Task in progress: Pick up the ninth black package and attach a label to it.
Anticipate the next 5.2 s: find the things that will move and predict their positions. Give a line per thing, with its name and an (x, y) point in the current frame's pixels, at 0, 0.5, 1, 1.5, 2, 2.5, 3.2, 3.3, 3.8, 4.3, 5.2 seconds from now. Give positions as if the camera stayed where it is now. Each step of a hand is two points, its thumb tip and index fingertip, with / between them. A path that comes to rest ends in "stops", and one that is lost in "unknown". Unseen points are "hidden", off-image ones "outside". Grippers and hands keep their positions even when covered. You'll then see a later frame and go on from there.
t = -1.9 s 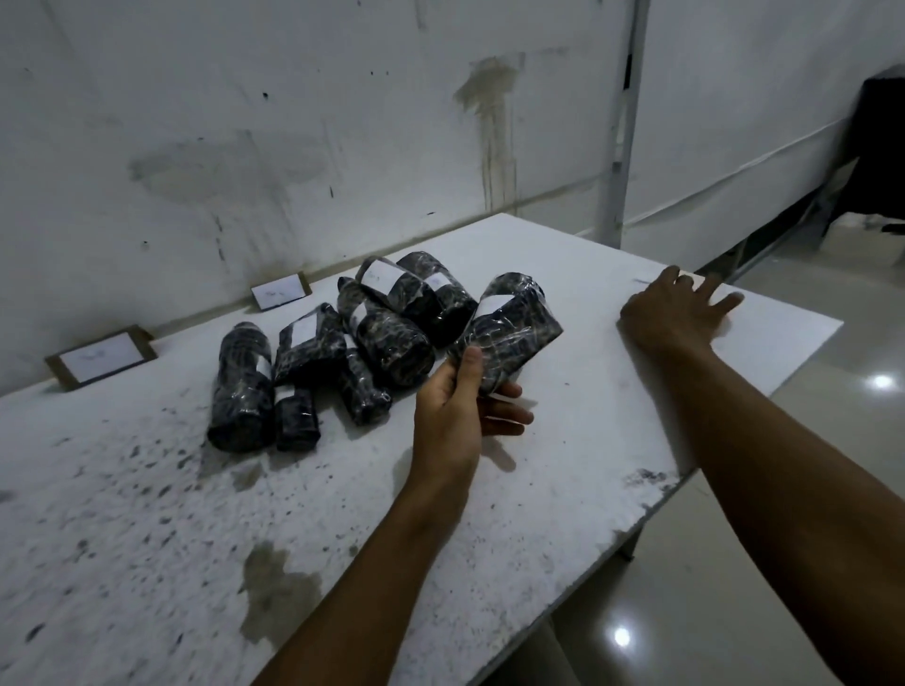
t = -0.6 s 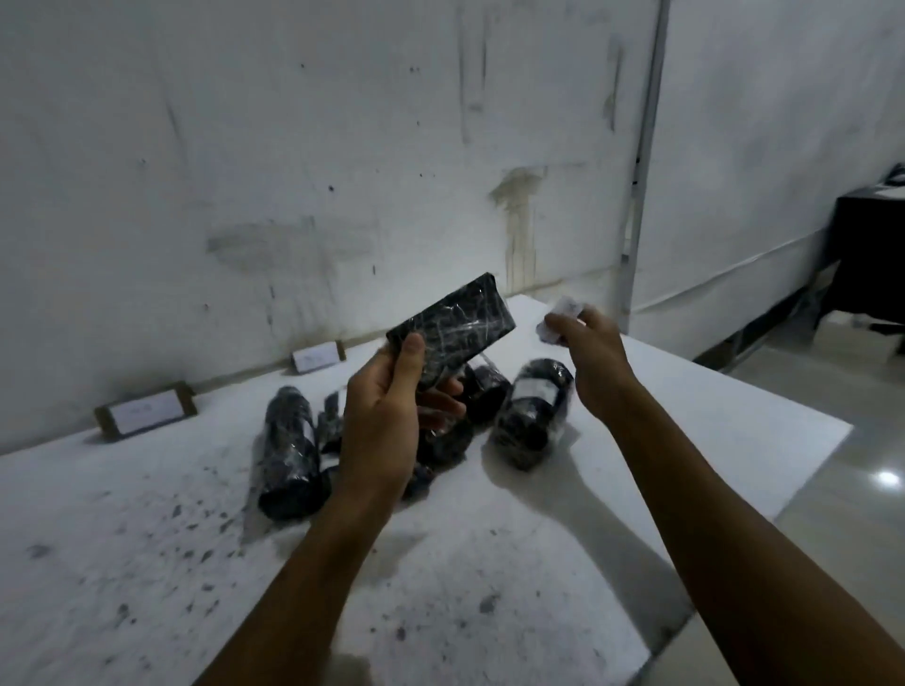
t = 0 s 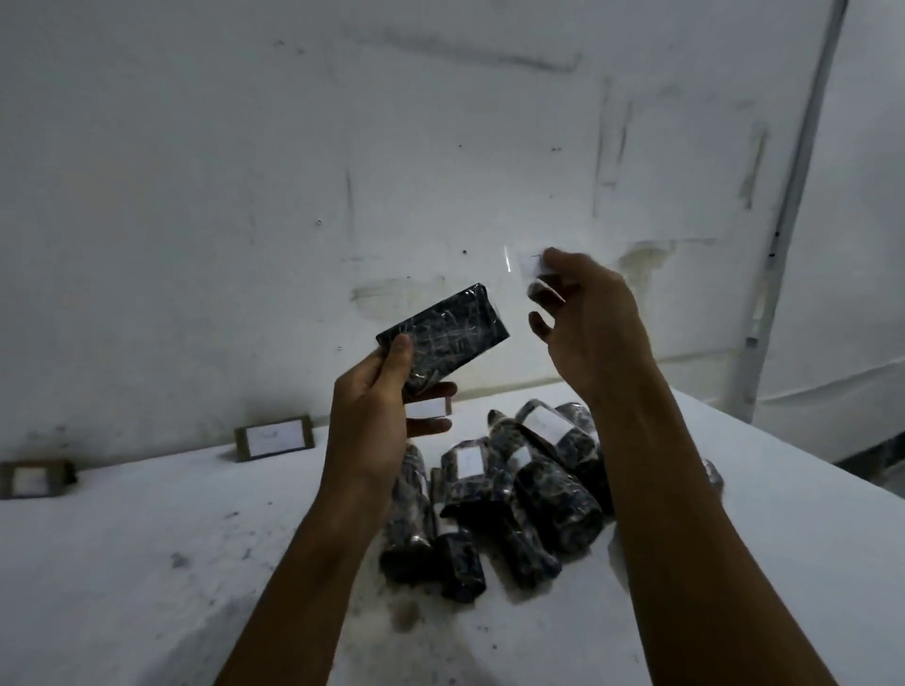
flat rectangular black package: (445, 337) (360, 327) (379, 338) (382, 338) (383, 338) (386, 334) (381, 335) (378, 335) (374, 342) (335, 348) (347, 348)
white paper label with tape: (532, 265) (390, 334) (386, 334) (389, 331) (386, 336) (389, 334) (374, 336) (369, 337) (366, 341) (316, 351) (336, 349)
left hand: (404, 338)/(432, 337) (324, 330)/(345, 317) (324, 332)/(375, 325) (322, 330)/(372, 323) (336, 335)/(381, 325) (354, 329)/(387, 333) (334, 319)/(362, 323) (344, 314)/(360, 320) (347, 315)/(356, 324) (244, 321)/(298, 346) (268, 325)/(317, 359)
right hand: (543, 258)/(555, 268) (400, 325)/(401, 336) (386, 330)/(398, 342) (393, 327)/(386, 334) (393, 331)/(396, 344) (388, 327)/(401, 334) (399, 315)/(430, 264) (399, 318)/(426, 266) (395, 301)/(397, 303) (354, 338)/(367, 293) (320, 351)/(366, 321)

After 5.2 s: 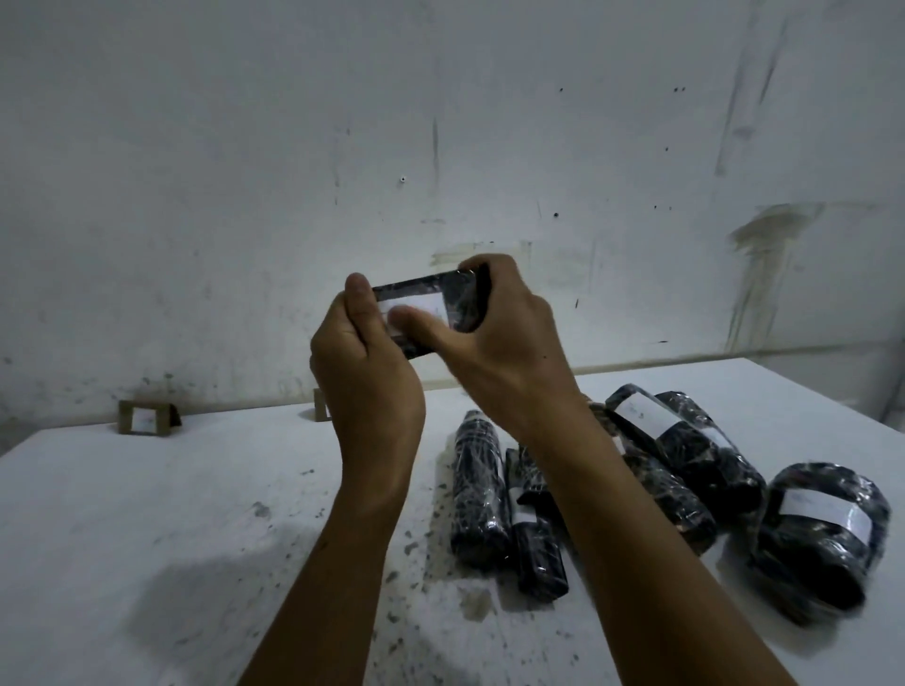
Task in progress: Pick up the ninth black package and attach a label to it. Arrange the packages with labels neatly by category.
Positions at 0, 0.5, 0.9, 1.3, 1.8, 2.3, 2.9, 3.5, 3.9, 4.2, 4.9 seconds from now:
flat rectangular black package: (427, 308) (450, 309) (491, 321) (523, 341) (568, 381) (634, 393) (606, 401) (551, 383) (550, 382) (516, 383) (451, 417)
white paper label with tape: (414, 310) (431, 314) (479, 323) (504, 349) (550, 378) (620, 395) (594, 401) (545, 383) (544, 383) (509, 384) (441, 416)
small black labeled pouch: (658, 424) (658, 424) (658, 424) (658, 424) (658, 424) (658, 424) (658, 424) (689, 395) (704, 393) (657, 417) hidden
flat squarish black labeled package: (534, 478) (534, 478) (534, 478) (534, 478) (534, 478) (534, 478) (534, 478) (534, 478) (534, 478) (534, 478) (557, 461)
left hand: (345, 277)/(395, 319) (371, 273)/(415, 312) (470, 352)/(481, 329) (491, 368)/(495, 355) (516, 351)/(544, 376) (592, 388)/(599, 394) (566, 391)/(572, 394) (519, 383)/(531, 391) (520, 382)/(533, 390) (487, 384)/(500, 392) (418, 407)/(432, 406)
right hand: (399, 310)/(448, 280) (445, 289)/(467, 278) (532, 256)/(528, 298) (541, 355)/(547, 330) (609, 348)/(599, 376) (770, 364)/(749, 377) (771, 412)/(776, 405) (682, 404)/(697, 404) (695, 396)/(717, 394) (636, 415)/(655, 393) (543, 412)/(549, 407)

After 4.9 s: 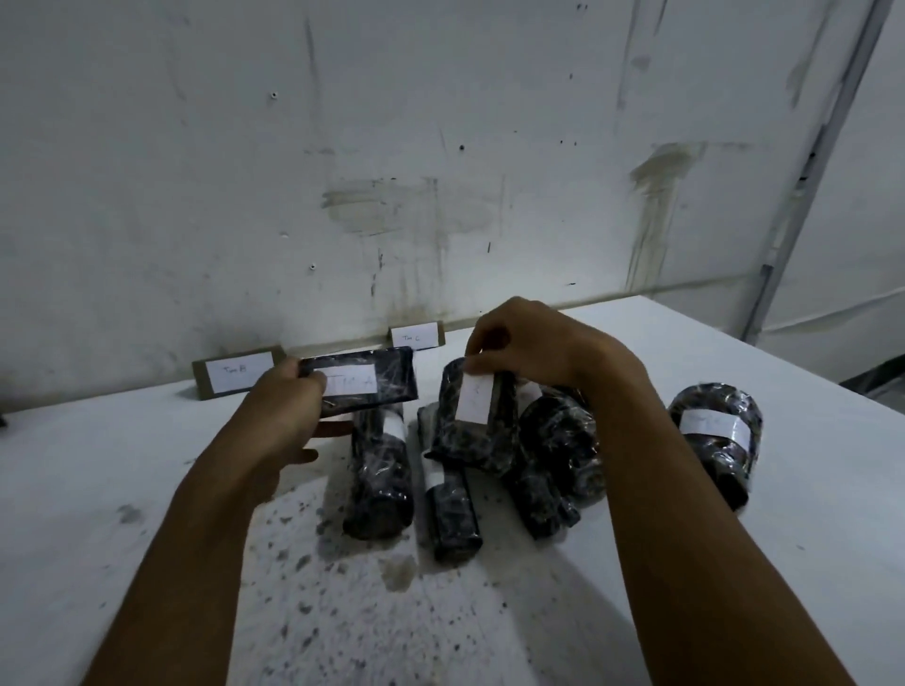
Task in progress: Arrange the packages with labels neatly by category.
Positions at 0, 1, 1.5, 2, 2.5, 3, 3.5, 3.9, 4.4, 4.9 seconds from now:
flat rectangular black package: (359, 379) (366, 383) (378, 372) (385, 357) (370, 354) (380, 342) (366, 322) (357, 322) (382, 299) (392, 294)
white paper label with tape: (348, 379) (356, 384) (367, 370) (374, 359) (360, 356) (370, 342) (354, 324) (346, 325) (371, 302) (378, 300)
flat squarish black labeled package: (475, 413) (571, 307) (585, 331) (563, 320) (596, 330) stops
long black labeled package: (536, 495) (536, 495) (536, 495) (536, 495) (536, 495) (536, 495) (505, 466) (517, 444) (503, 327) (503, 322)
left hand: (319, 371)/(336, 368) (327, 377)/(341, 379) (336, 361)/(350, 366) (342, 347)/(356, 361) (328, 340)/(344, 349) (337, 327)/(355, 335) (318, 316)/(341, 322) (314, 324)/(336, 327) (337, 304)/(354, 304) (341, 299)/(361, 301)
right hand: (459, 363)/(466, 357) (621, 285)/(610, 299) (613, 318)/(634, 333) (570, 280)/(586, 276) (462, 381)/(468, 371) (478, 387)/(479, 377) (464, 403)/(482, 394) (451, 368)/(479, 375) (478, 223)/(472, 237) (493, 222)/(484, 234)

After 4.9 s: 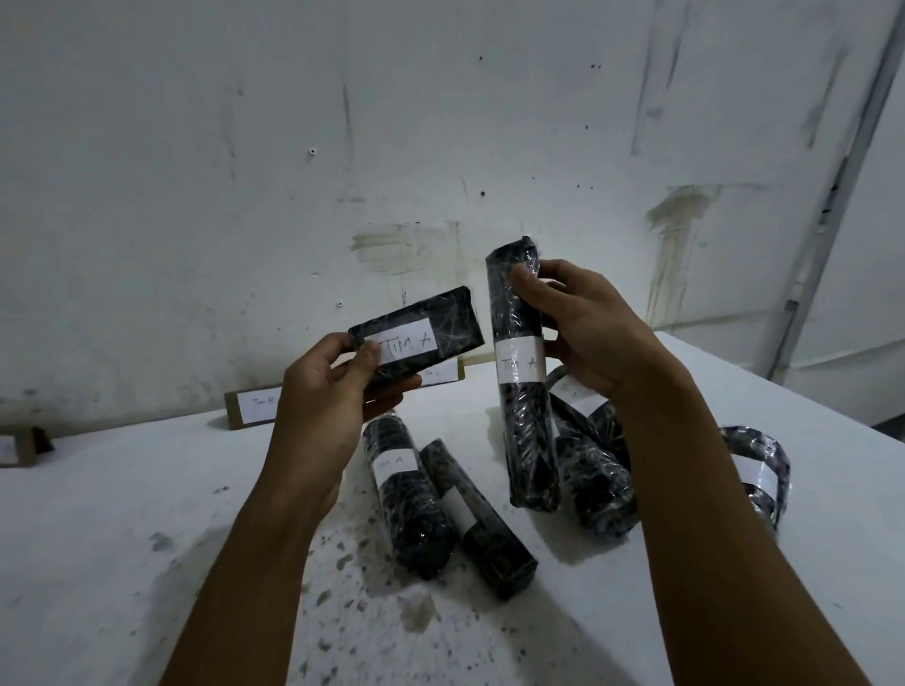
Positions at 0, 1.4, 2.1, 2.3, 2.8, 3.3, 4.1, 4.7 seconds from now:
flat rectangular black package: (416, 335) (401, 333) (259, 346) (247, 344) (235, 336) (124, 357) outside outside
white paper label with tape: (403, 341) (401, 331) (259, 344) (247, 343) (235, 334) (121, 356) outside outside
long black labeled package: (522, 375) (452, 350) (311, 355) (300, 353) (290, 343) (180, 359) outside outside
black wrapped bottle labeled Tim A: (406, 495) (406, 495) (376, 503) (367, 477) (343, 307) (279, 359) outside outside
left hand: (368, 340)/(387, 342) (469, 389)/(428, 344) (337, 381)/(312, 351) (326, 379)/(301, 349) (320, 366)/(288, 336) (210, 375)/(196, 352) outside outside
right hand: (512, 270)/(504, 279) (489, 251)/(473, 266) (360, 500)/(400, 433) (363, 474)/(397, 419) (362, 353)/(408, 294) (309, 359)/(365, 327) (48, 557)/(105, 542) outside

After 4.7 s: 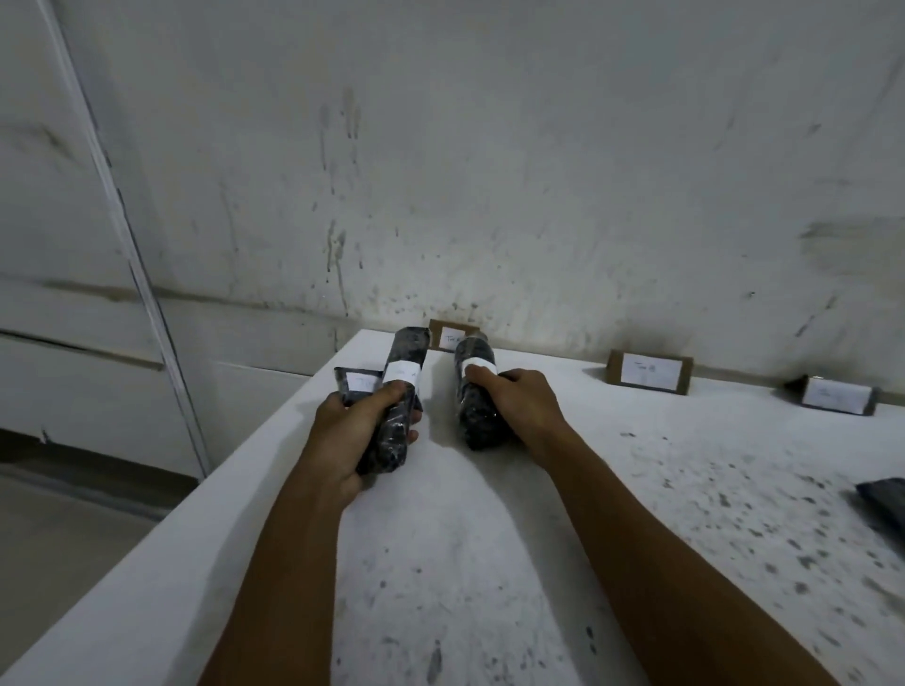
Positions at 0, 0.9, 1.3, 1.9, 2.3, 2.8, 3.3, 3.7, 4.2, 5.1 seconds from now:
flat rectangular black package: (361, 383) (362, 378) (374, 375) (389, 371) (397, 402) (397, 405) (391, 394) (384, 385) stops
white paper label with tape: (362, 382) (363, 376) (375, 373) (382, 369) (391, 403) (394, 407) (389, 397) (381, 388) stops
long black labeled package: (396, 396) (399, 393) (413, 392) (439, 415) (439, 415) (439, 415) (426, 402) (414, 399) (438, 378) (438, 378)
black wrapped bottle labeled Tim A: (481, 390) (486, 405) (492, 406) (496, 406) (488, 404) (485, 403) (468, 396) stops
slim black labeled box package: (885, 505) (885, 505) (885, 505) (885, 505) (885, 505) (885, 505) (885, 505) (885, 505) (885, 505) outside
left hand: (405, 388)/(401, 385) (409, 381)/(392, 380) (420, 380)/(386, 375) (388, 374)/(379, 374) (376, 386)/(371, 410) (371, 408)/(370, 412) (379, 406)/(369, 392) (366, 392)/(355, 385) (357, 388)/(353, 376) (890, 527)/(904, 513)
right hand: (469, 365)/(476, 393) (490, 367)/(495, 403) (527, 374)/(515, 391) (524, 378)/(518, 392) (510, 370)/(511, 383) (504, 371)/(507, 378) (493, 376)/(481, 403) (487, 376)/(486, 415) (517, 383)/(492, 409) outside

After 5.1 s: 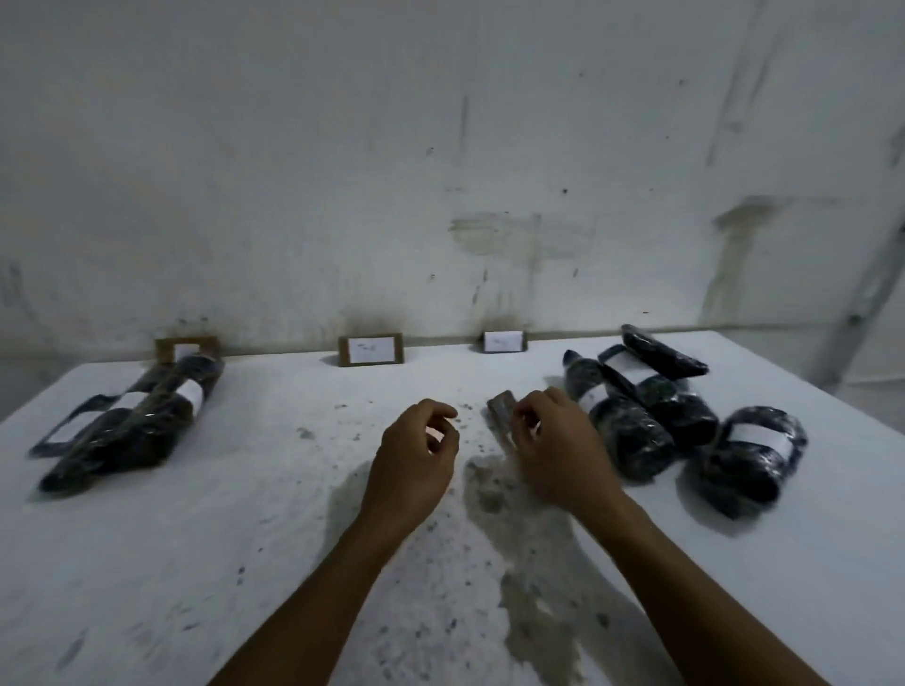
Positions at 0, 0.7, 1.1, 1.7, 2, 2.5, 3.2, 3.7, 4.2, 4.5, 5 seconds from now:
slim black labeled box package: (506, 414) (497, 396) (482, 402) (490, 407) (495, 410) (529, 421) (534, 429) (534, 429) (534, 429) hidden hidden
black wrapped bottle labeled Tim B: (618, 417) (618, 417) (618, 417) (618, 417) (618, 417) (618, 417) (607, 401) (591, 401) (558, 376) (493, 383) (471, 370)
left hand: (453, 425)/(460, 414) (498, 426)/(501, 406) (460, 415)/(493, 415) (489, 423)/(506, 416) (485, 419)/(504, 415) (518, 456)/(526, 437) (514, 460)/(529, 453) (512, 458)/(527, 454) (498, 437)/(517, 432) (463, 405)/(474, 384) (479, 411)/(450, 361)
right hand: (507, 413)/(510, 415) (517, 412)/(498, 401) (493, 428)/(494, 405) (499, 423)/(498, 404) (494, 426)/(499, 399) (529, 434)/(538, 421) (586, 445)/(662, 379) (566, 425)/(620, 389) (564, 395)/(596, 371) (502, 420)/(532, 377) (506, 418)/(506, 398)

